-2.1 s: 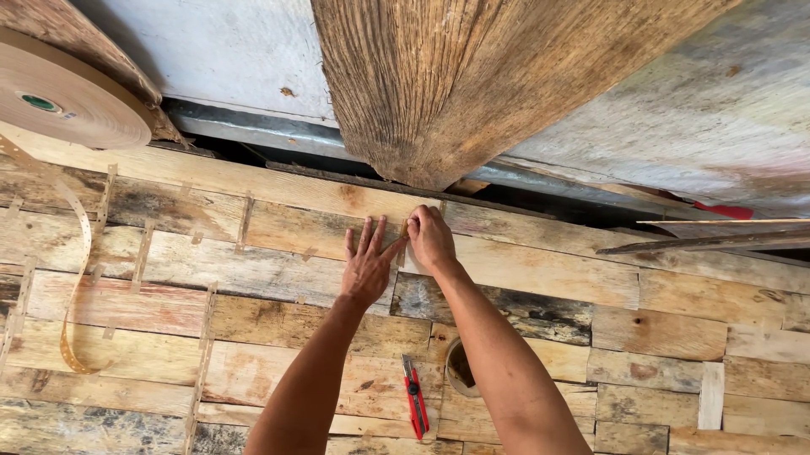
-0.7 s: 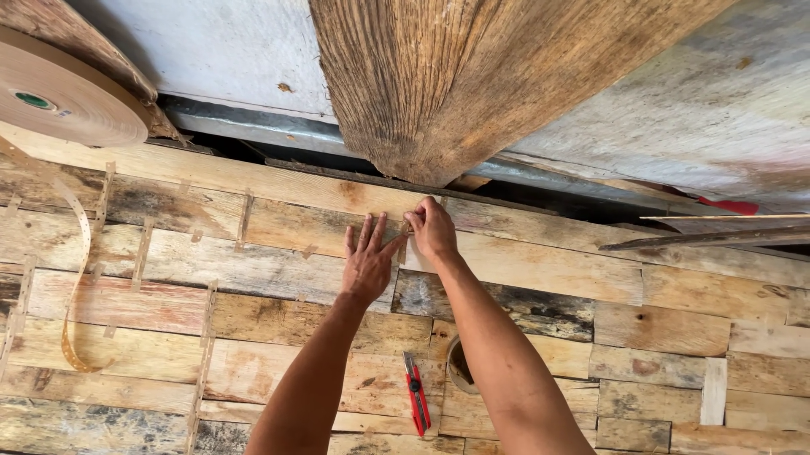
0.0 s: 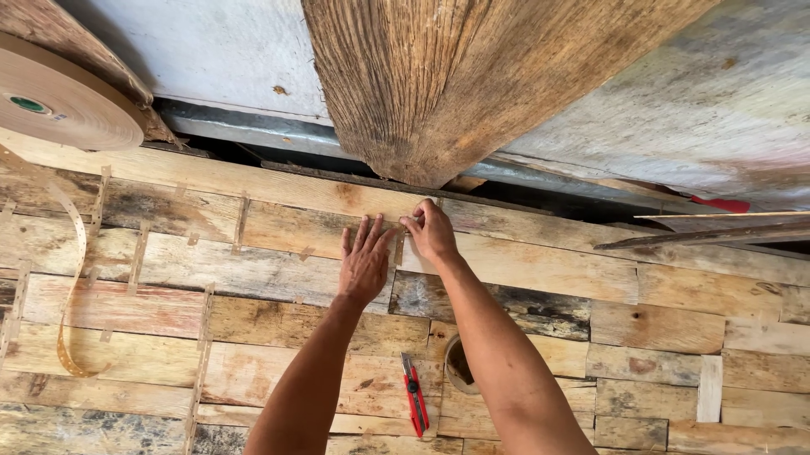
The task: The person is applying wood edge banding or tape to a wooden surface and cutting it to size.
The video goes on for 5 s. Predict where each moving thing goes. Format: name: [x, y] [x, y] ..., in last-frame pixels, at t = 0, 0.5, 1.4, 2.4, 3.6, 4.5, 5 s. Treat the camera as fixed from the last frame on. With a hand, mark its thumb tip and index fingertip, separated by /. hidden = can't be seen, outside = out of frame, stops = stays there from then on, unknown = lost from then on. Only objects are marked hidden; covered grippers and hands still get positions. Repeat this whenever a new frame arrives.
right hand: [400, 219]/[415, 217] [408, 221]/[418, 222] [396, 230]/[421, 226] [397, 244]/[419, 223] [404, 230]/[418, 225] [400, 224]/[424, 232] [420, 212]/[426, 225]

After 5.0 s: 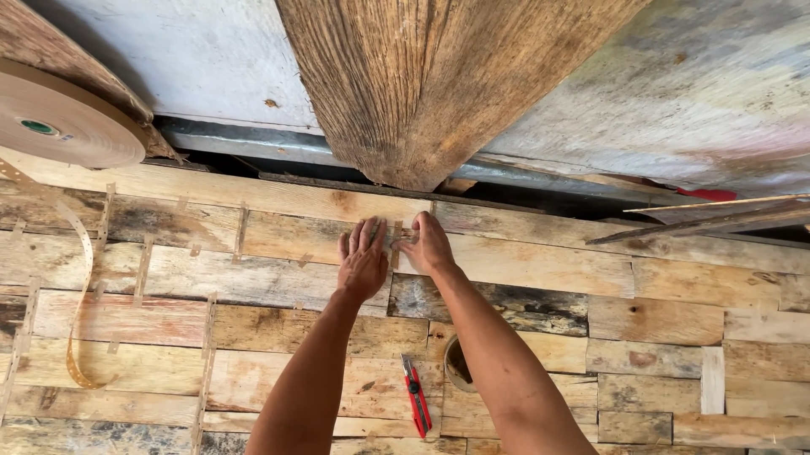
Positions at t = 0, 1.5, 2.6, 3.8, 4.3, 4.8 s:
right hand: [413, 214]/[419, 227] [393, 265]/[407, 231] [394, 223]/[417, 227] [390, 230]/[419, 226] [391, 225]/[419, 228] [390, 224]/[419, 226]

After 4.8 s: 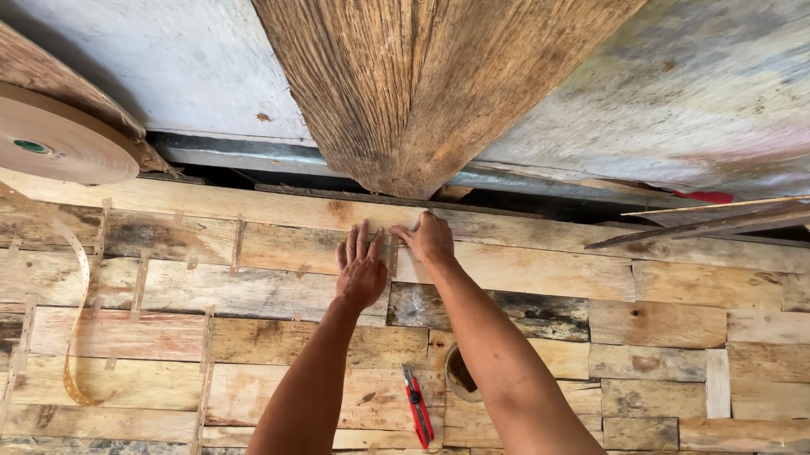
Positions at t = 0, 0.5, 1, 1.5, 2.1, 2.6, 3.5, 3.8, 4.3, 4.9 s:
right hand: [387, 231]/[416, 232] [388, 240]/[417, 231] [388, 251]/[415, 231] [385, 258]/[412, 229] [387, 272]/[408, 233] [387, 274]/[406, 232] [389, 248]/[412, 238] [391, 240]/[413, 236] [401, 216]/[411, 207] [405, 212]/[419, 199]

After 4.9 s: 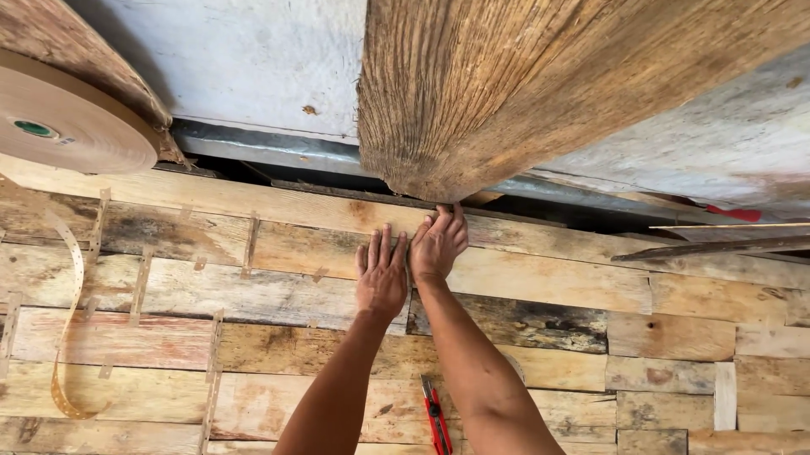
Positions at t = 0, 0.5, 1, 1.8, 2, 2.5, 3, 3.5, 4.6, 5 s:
left hand: [403, 261]/[402, 232] [409, 266]/[405, 233] [403, 270]/[402, 236] [403, 277]/[402, 241] [403, 282]/[399, 244] [392, 283]/[393, 247] stops
right hand: [426, 219]/[440, 206] [440, 216]/[455, 206] [445, 220]/[456, 210] [415, 297]/[429, 262] [413, 300]/[427, 265] [416, 301]/[423, 266] [419, 295]/[422, 257] [412, 311]/[410, 271] [404, 305]/[428, 290] [395, 335]/[418, 296]

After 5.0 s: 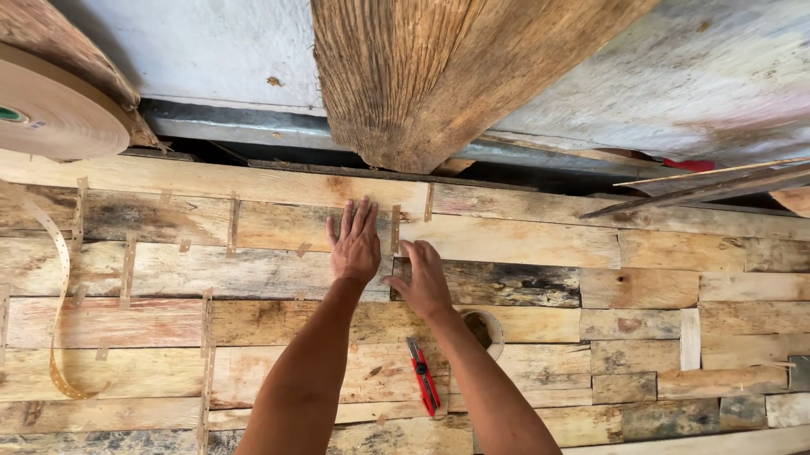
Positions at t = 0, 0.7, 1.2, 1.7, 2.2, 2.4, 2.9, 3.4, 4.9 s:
red utility knife: [423, 377] [423, 377] [423, 377] [426, 371] [422, 355] [419, 319] [395, 306] [395, 303] [393, 292]
left hand: [373, 234]/[373, 203] [370, 274]/[370, 251] [371, 292]/[369, 261] [336, 284]/[343, 265] [340, 289]/[350, 268] [341, 287]/[349, 270] [345, 286]/[344, 257] [345, 283]/[344, 255] [356, 282]/[343, 249]
right hand: [383, 279]/[403, 245] [396, 267]/[394, 238] [394, 267]/[396, 233] [407, 371]/[430, 338] [410, 351]/[420, 341] [408, 320]/[414, 316] [385, 304]/[375, 285] [388, 301]/[376, 283] [401, 290]/[379, 277]

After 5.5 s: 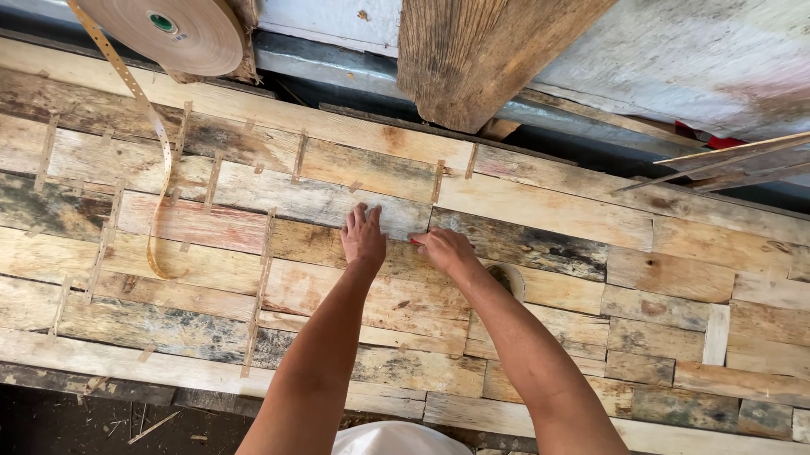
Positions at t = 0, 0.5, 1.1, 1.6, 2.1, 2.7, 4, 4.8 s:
red utility knife: [424, 244] [428, 244] [432, 245] [441, 248] [455, 238] [442, 235] [450, 236] [450, 236]
right hand: [425, 254]/[411, 239] [424, 255]/[414, 238] [433, 253]/[421, 239] [443, 256]/[432, 241] [456, 234]/[453, 228] [433, 235]/[434, 226] [392, 271]/[380, 257] [423, 245]/[424, 235]

